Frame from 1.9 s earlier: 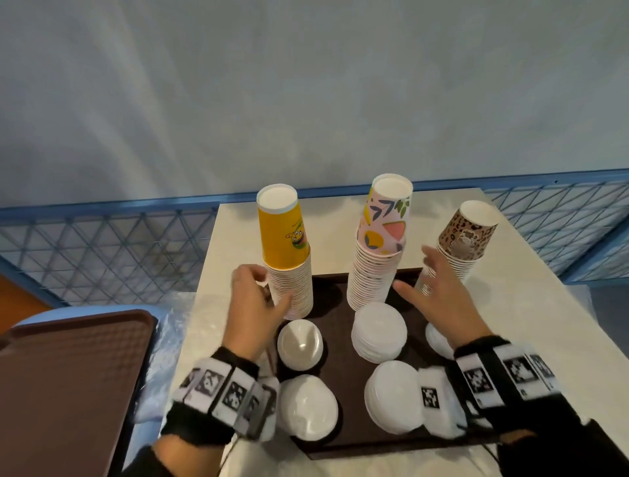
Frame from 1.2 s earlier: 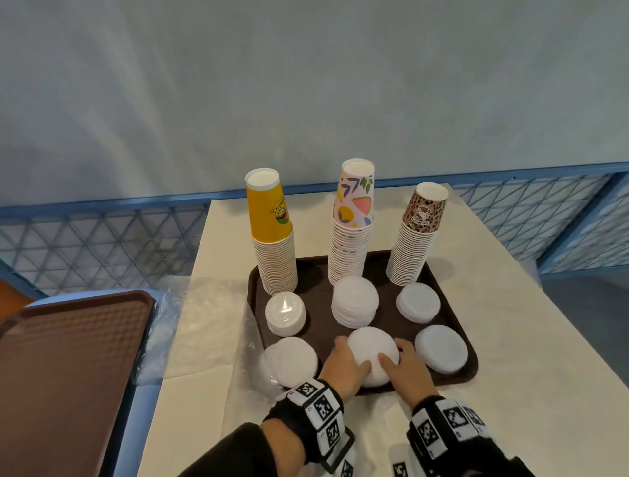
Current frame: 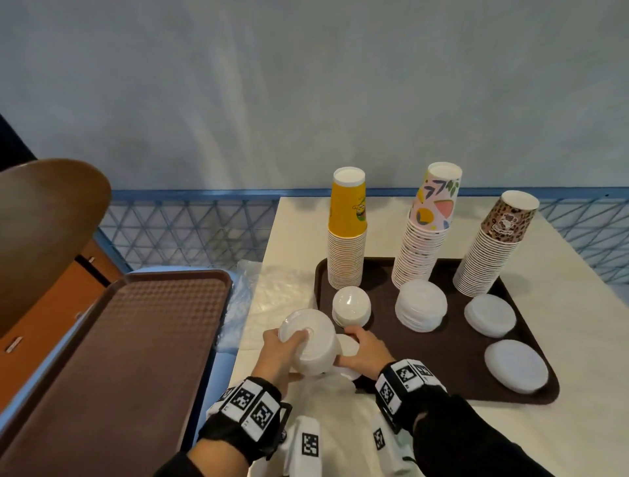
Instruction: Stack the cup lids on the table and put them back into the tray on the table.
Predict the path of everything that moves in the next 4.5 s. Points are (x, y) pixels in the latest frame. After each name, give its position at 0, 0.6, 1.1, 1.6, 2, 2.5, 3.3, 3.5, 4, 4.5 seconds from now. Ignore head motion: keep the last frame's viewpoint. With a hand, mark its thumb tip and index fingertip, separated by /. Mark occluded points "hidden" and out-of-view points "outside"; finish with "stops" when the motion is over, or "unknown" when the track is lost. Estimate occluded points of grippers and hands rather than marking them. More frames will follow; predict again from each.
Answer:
tall stack of large translucent lids: (310, 340) (332, 315) (392, 349) (349, 351) (358, 345) stops
short stack of large white lids: (344, 355) (372, 363) (437, 363) (426, 363) (430, 368) stops
tall stack of translucent lids: (421, 305) (421, 305) (421, 305) (421, 305) (421, 305) (419, 304) (360, 270) (326, 272) (333, 286) (347, 298)
stack of small white lids: (351, 307) (351, 307) (351, 307) (351, 307) (351, 307) (351, 307) (351, 307) (354, 308) (382, 307) (407, 307)
left hand: (305, 330)/(289, 327) (327, 307)/(313, 297) (382, 333)/(367, 329) (339, 341)/(325, 339) (351, 315)/(341, 296) (421, 295)/(394, 294) (355, 264)/(349, 266) (322, 267)/(319, 271) (332, 277)/(315, 280) (349, 291)/(328, 290)
right hand: (327, 360)/(342, 331) (351, 359)/(378, 343) (426, 348)/(448, 353) (424, 350)/(436, 342) (432, 329)/(444, 318) (425, 298)/(434, 300) (383, 255)/(374, 257) (356, 278)/(352, 271) (384, 304)/(372, 279) (393, 295)/(393, 265)

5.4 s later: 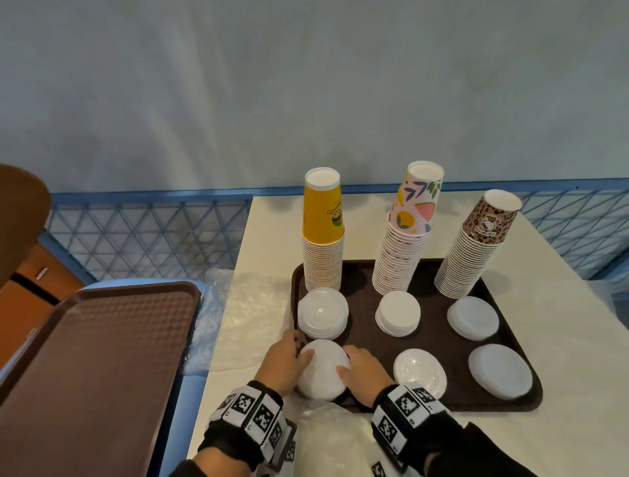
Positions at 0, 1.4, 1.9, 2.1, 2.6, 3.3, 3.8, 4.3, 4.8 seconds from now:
clear plastic bags: (324, 438) (324, 438) (324, 438) (324, 438) (324, 438) (324, 438) (324, 438) (324, 438) (303, 454)
left hand: (313, 345)/(299, 329) (401, 315)/(382, 303) (491, 295)/(459, 269) (484, 320)/(451, 293) (469, 313)/(440, 297) (496, 361)/(483, 360) (496, 354)/(466, 317) (329, 364)/(285, 326) (255, 406)/(245, 427)
right hand: (337, 363)/(341, 350) (415, 324)/(415, 304) (493, 296)/(502, 274) (470, 289)/(491, 254) (464, 269)/(475, 241) (507, 364)/(498, 353) (504, 362)/(499, 344) (414, 372)/(404, 350) (341, 408)/(339, 400)

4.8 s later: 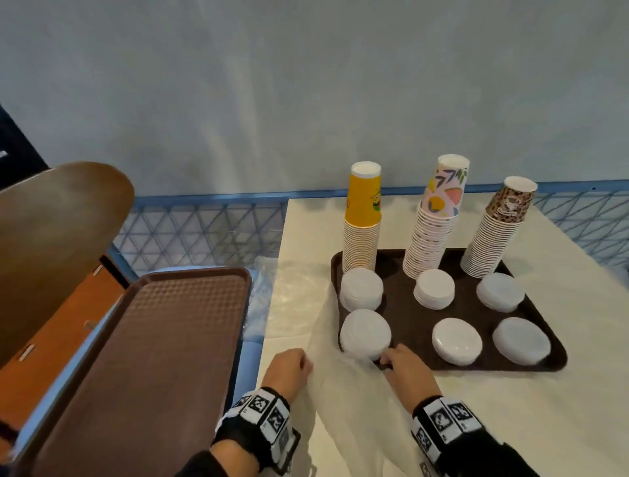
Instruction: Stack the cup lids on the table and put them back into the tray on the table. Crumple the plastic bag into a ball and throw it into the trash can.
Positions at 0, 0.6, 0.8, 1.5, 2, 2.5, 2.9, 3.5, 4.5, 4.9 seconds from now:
clear plastic bags: (352, 403) (320, 386) (308, 380) (202, 319) (172, 332) (227, 263) (244, 259) (309, 293) (537, 347) (610, 300)
left hand: (310, 360)/(305, 373) (274, 352)/(272, 371) (261, 330)/(253, 352) (153, 282)/(138, 294) (118, 305)/(135, 295) (224, 263)/(205, 241) (254, 276)/(245, 252) (290, 296)/(287, 266) (534, 335)/(549, 315) (582, 279)/(566, 243)
right hand: (383, 366)/(380, 362) (375, 366)/(378, 364) (372, 365)/(378, 362) (285, 320)/(285, 290) (299, 296)/(301, 298) (269, 202)/(260, 206) (286, 267)/(277, 255) (392, 393)/(388, 397) (595, 323)/(571, 295) (579, 400)/(578, 360)

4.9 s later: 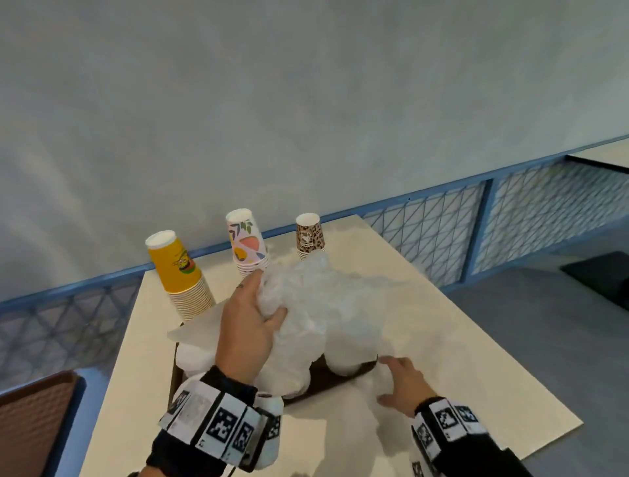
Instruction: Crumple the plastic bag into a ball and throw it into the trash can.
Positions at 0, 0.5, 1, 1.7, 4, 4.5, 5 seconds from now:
clear plastic bags: (310, 315) (323, 287) (316, 281) (331, 262) hidden (170, 361) (124, 379)
left hand: (290, 303)/(280, 276) (300, 280)/(288, 263) (299, 277)/(289, 241) (321, 251)/(307, 230) unknown
right hand: (378, 392)/(379, 354) (379, 347)/(377, 354) (382, 254)/(378, 262) (383, 238)/(377, 230) unknown

